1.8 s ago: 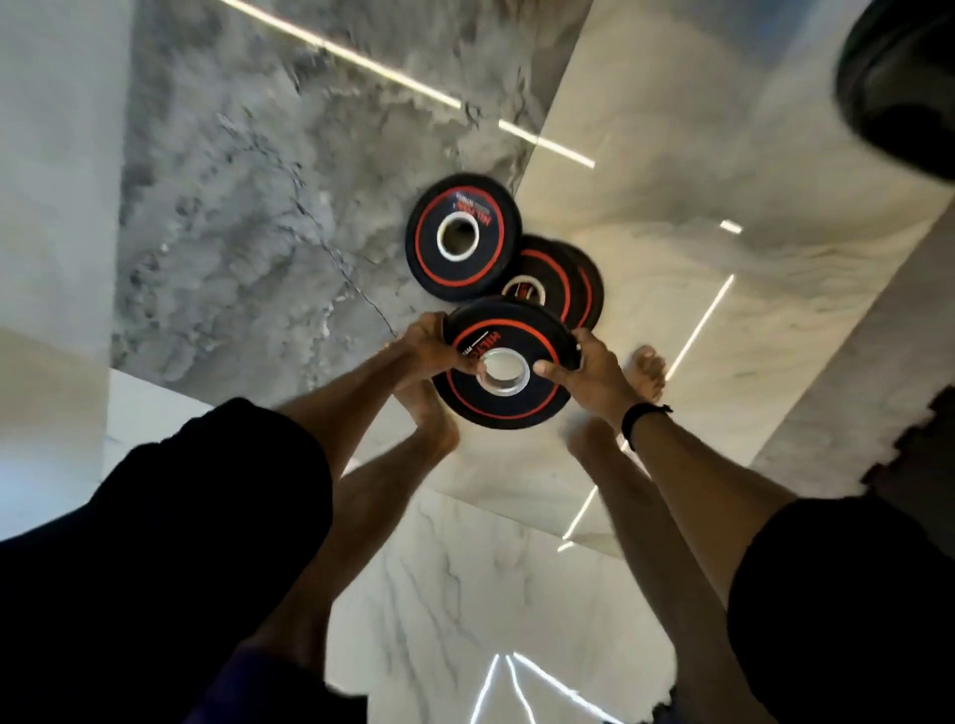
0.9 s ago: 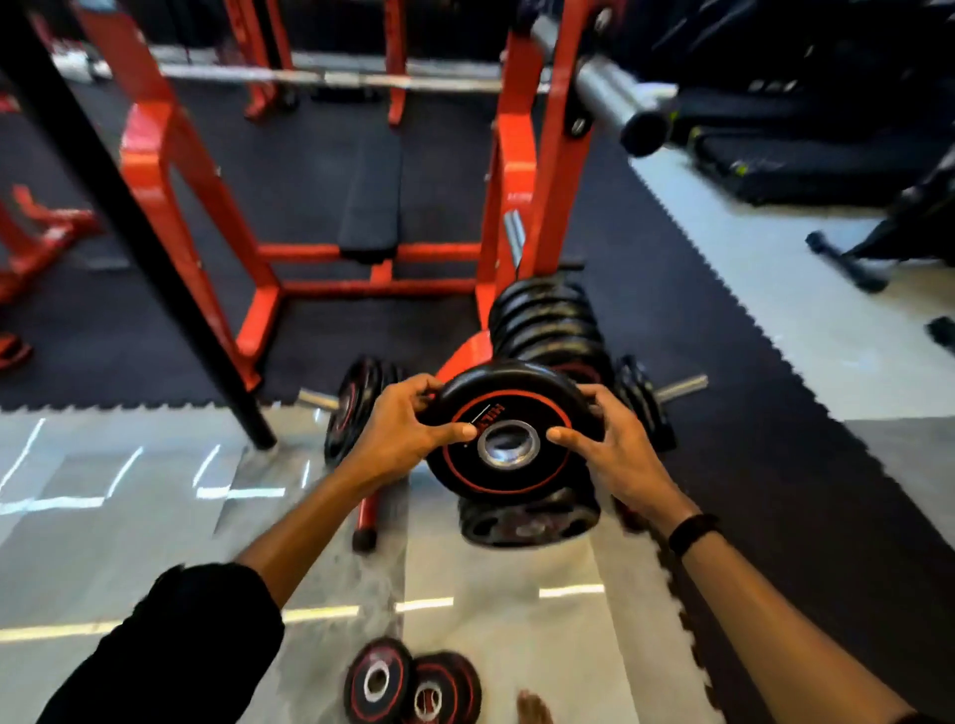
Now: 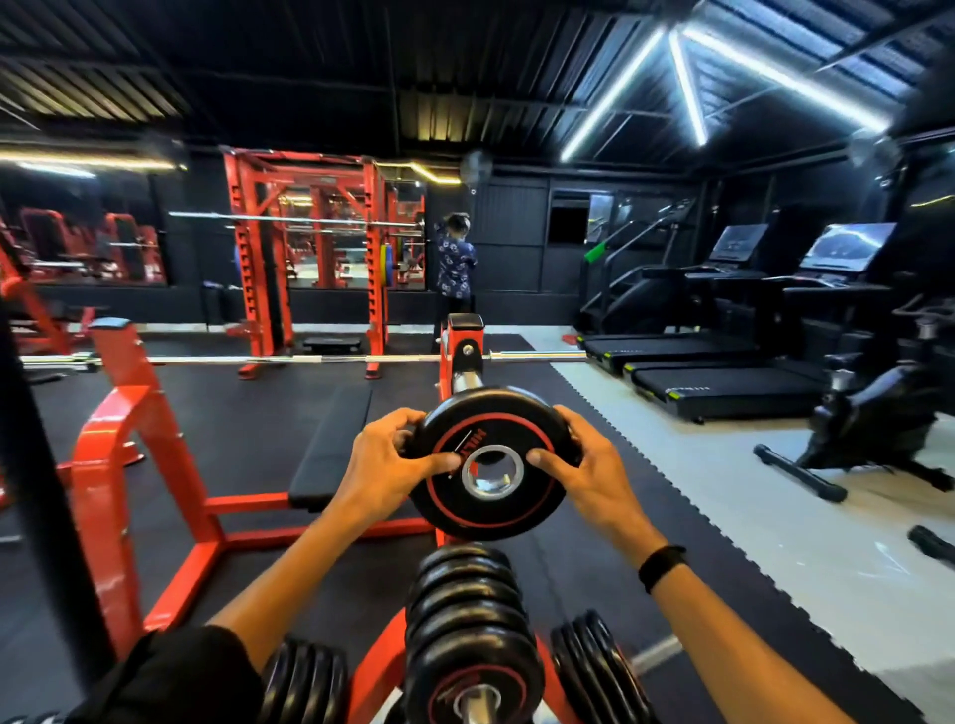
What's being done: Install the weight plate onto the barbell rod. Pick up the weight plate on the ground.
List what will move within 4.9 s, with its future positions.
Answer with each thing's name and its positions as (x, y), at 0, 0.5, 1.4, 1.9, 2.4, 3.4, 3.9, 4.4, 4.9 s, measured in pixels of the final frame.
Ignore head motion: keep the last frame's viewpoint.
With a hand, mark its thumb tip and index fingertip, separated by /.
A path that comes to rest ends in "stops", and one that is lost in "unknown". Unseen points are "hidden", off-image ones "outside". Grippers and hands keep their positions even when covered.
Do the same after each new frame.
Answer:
black weight plate with red ring: (491, 466) (485, 444) (470, 384) stops
black weight plate with red ring: outside outside outside outside outside outside outside (465, 514) (502, 457)
left hand: (457, 465)/(439, 431) (452, 439)/(436, 405) (388, 581)/(344, 562) outside outside outside outside (420, 537)/(390, 510) (472, 471)/(444, 451)
right hand: (527, 455)/(536, 417) (517, 426)/(526, 389) (419, 568)/(442, 540) outside outside outside outside (512, 542)/(527, 503) (541, 471)/(553, 435)

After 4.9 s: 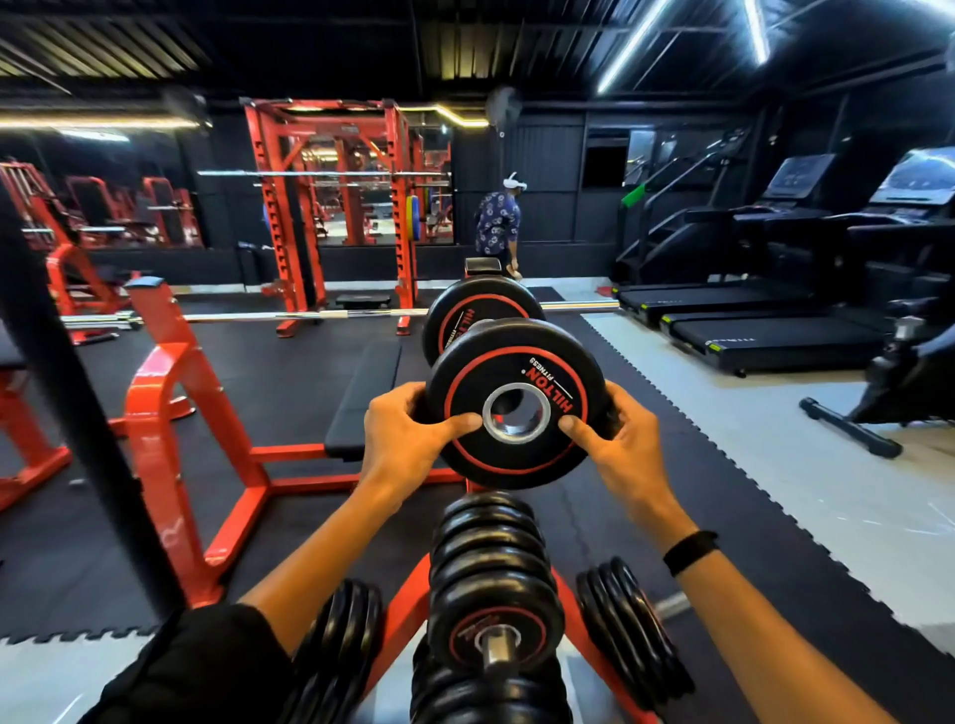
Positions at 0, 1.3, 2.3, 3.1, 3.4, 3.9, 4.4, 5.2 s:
black weight plate with red ring: (516, 406) (483, 314) stops
black weight plate with red ring: outside outside outside outside outside outside (414, 669) (495, 404)
left hand: (483, 421)/(455, 401) (449, 429)/(381, 381) outside outside outside outside (376, 627)/(376, 598) (455, 386)/(450, 353)
right hand: (558, 421)/(571, 384) (501, 400)/(537, 368) outside outside outside outside (458, 666)/(488, 645) (540, 399)/(559, 386)

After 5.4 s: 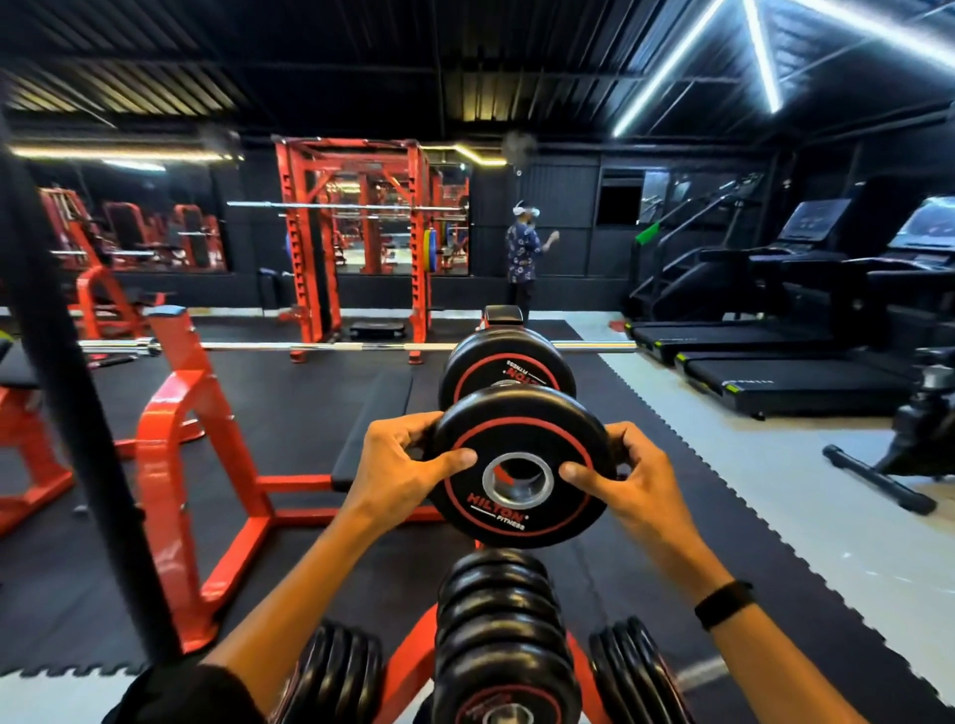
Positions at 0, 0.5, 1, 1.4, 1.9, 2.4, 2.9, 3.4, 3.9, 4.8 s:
black weight plate with red ring: (518, 472) (514, 414) (511, 407) (502, 383) stops
black weight plate with red ring: outside outside outside outside outside outside outside outside outside (558, 460)
left hand: (478, 453)/(473, 418) (473, 408)/(419, 352) (460, 427)/(391, 367) (395, 717)/(355, 660) outside outside outside outside outside (493, 449)/(479, 439)
right hand: (566, 468)/(585, 448) (546, 405)/(585, 384) (547, 406)/(583, 395) (442, 685)/(453, 674) outside outside outside outside outside (603, 466)/(633, 453)

